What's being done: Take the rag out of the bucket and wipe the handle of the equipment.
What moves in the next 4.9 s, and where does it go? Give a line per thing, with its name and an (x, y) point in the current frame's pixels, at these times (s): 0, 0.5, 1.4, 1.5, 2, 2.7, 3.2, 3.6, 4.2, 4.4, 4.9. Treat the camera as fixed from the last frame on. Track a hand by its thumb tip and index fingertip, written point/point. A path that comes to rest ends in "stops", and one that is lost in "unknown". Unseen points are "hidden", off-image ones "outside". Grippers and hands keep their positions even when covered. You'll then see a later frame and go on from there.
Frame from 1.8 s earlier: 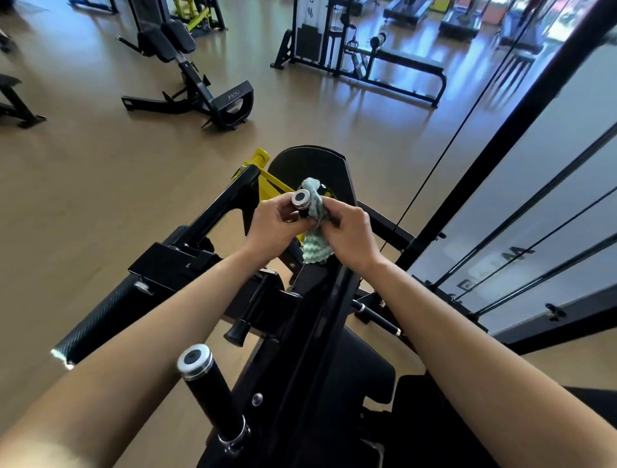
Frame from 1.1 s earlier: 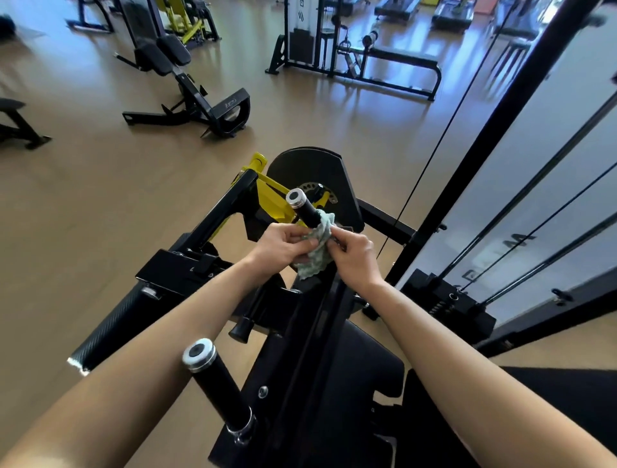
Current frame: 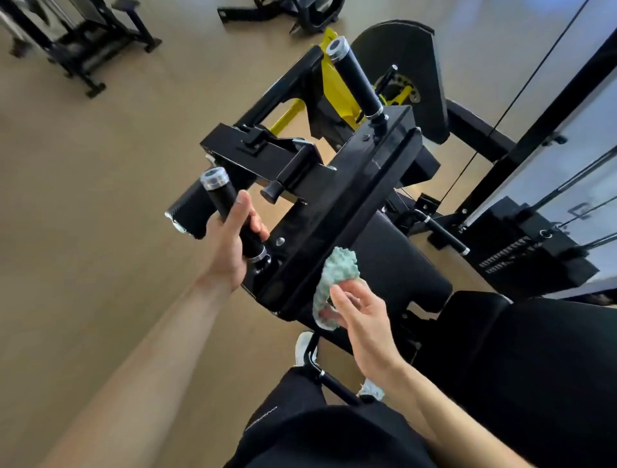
green and white striped rag: (336, 278) (330, 268) (300, 297) (325, 270) (332, 258) (372, 196) (382, 179) (390, 172) (424, 128) (418, 126) (386, 179)
left hand: (251, 186)/(254, 219) (266, 207)/(250, 221) (268, 214)/(253, 230) (269, 214)/(254, 231) (264, 211)/(258, 230) (292, 269)/(240, 229) (339, 191)/(330, 170) (353, 184)/(339, 161) stops
right hand: (332, 286)/(324, 293) (311, 271)/(324, 273) (296, 287)/(315, 273) (312, 268)/(332, 257) (342, 252)/(325, 245) (363, 191)/(393, 191) (373, 169)/(404, 178) (374, 172)/(380, 181) (410, 120)/(407, 132) (413, 118)/(395, 135) (368, 180)/(398, 178)

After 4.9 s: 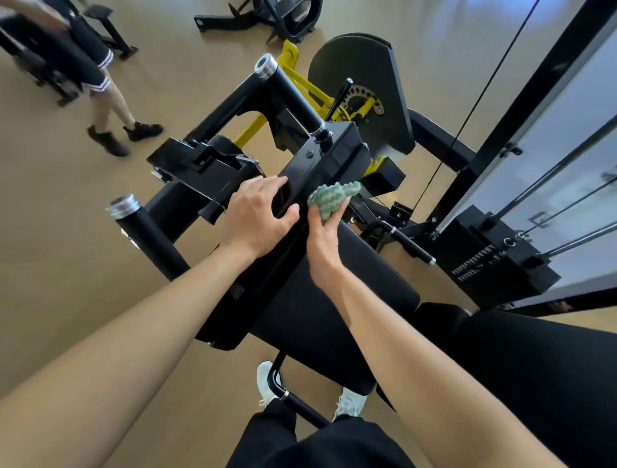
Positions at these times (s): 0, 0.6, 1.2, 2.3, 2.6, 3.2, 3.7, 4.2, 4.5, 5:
green and white striped rag: (332, 197) (342, 179) (358, 163) (245, 318) (234, 331) (219, 347) (213, 339) (217, 341) (239, 348) (272, 290)
left hand: (295, 205)/(283, 180) (294, 203)/(283, 178) (294, 202)/(283, 178) (275, 271)/(284, 233) (176, 320)/(186, 319) (206, 367)/(225, 350) (208, 337)/(203, 334) (208, 340)/(200, 342) (216, 369)/(218, 361) (205, 353)/(212, 338)
right hand: (312, 198)/(346, 195) (330, 171)/(364, 167) (343, 153)/(338, 169) (229, 308)/(244, 296) (219, 323)/(226, 312) (206, 343)/(208, 340) (215, 352)/(234, 347) (220, 353)/(228, 345) (249, 355)/(255, 342) (254, 296)/(281, 277)

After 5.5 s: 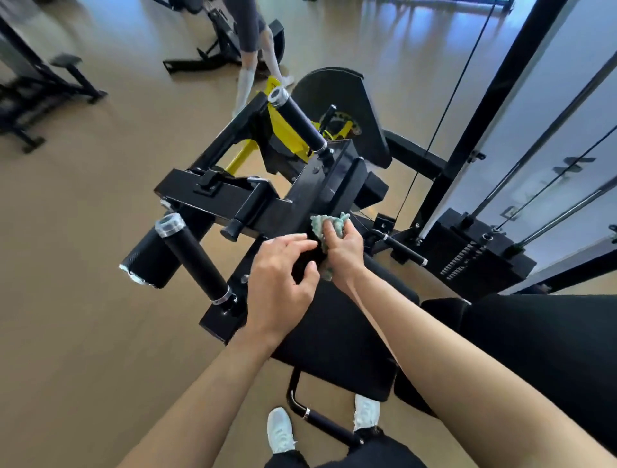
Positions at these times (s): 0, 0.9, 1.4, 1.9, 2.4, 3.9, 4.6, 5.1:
green and white striped rag: (329, 227) (348, 200) (360, 161) (365, 168) (358, 162) (363, 166) (344, 236) (316, 284)
left hand: (310, 262)/(312, 243) (322, 224)/(311, 199) (345, 184)/(313, 156) (343, 187)/(312, 160) (345, 186)/(315, 159) (346, 187)/(315, 158) (334, 183)/(326, 165) (285, 278)/(292, 248)
right hand: (324, 221)/(324, 227) (339, 201)/(349, 188) (355, 162)/(346, 160) (364, 170)/(349, 158) (356, 154)/(344, 149) (362, 174)/(356, 155) (343, 230)/(349, 211) (323, 261)/(303, 259)

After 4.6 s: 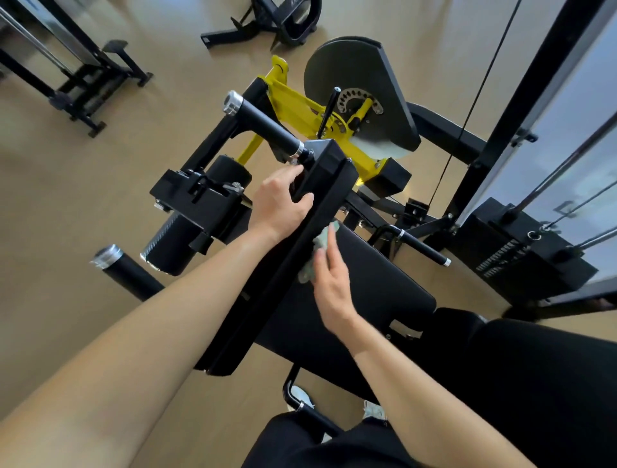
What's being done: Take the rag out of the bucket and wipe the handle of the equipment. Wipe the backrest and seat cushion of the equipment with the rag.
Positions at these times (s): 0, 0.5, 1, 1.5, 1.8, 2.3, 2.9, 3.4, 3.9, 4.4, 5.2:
green and white striped rag: (319, 251) (286, 302) (284, 372) (350, 446) outside outside outside outside outside outside outside
left hand: (309, 193)/(303, 171) (246, 298)/(252, 268) (252, 315)/(264, 303) (343, 443)/(353, 431) outside outside outside outside outside outside outside
right hand: (316, 246)/(329, 222) (294, 278)/(275, 273) (284, 347)/(274, 345) (351, 449)/(369, 416) outside outside outside outside outside outside outside

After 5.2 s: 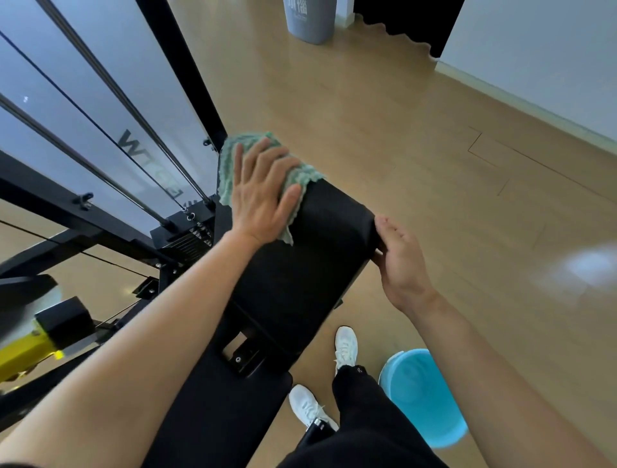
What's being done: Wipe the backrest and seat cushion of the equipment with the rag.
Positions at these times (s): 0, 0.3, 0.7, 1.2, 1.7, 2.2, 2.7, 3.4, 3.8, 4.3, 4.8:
green and white striped rag: (264, 178) (247, 178) (251, 245) (292, 243) (246, 255) (280, 295) (284, 277) (315, 232) (289, 293) (289, 292) (271, 322)
left hand: (298, 177)/(293, 163) (245, 152)/(237, 132) (261, 230)/(235, 215) (326, 243)/(301, 205) (261, 241)/(235, 227) (312, 291)/(277, 266) (315, 285)/(297, 251) (356, 246)/(339, 205) (328, 310)/(308, 274) (323, 288)/(289, 265) (271, 302)/(250, 306)
right hand: (376, 218)/(356, 230) (376, 217)/(361, 210) (321, 203)/(318, 178) (335, 200)/(327, 182) (327, 220)/(341, 194) (325, 285)/(346, 267) (328, 286)/(338, 270) (364, 266)/(341, 259) (358, 267)/(336, 265) (350, 289)/(329, 289) (327, 293)/(329, 284)

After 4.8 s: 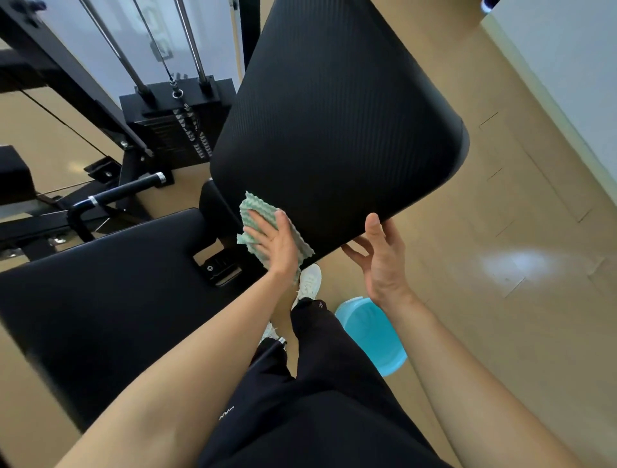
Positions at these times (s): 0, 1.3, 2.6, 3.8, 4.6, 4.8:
green and white striped rag: (273, 234) (243, 125) (403, 100) (391, 189) (305, 249) (307, 246)
left hand: (280, 213)/(250, 212) (251, 91)/(246, 84) (437, 145)/(478, 94) (310, 181)/(305, 139) (287, 258)/(324, 269) (307, 245)/(325, 247)
right hand: (364, 214)/(362, 207) (304, 221)/(322, 230) (459, 208)/(476, 189) (351, 199)/(435, 192) (308, 225)/(297, 245) (307, 246)/(298, 257)

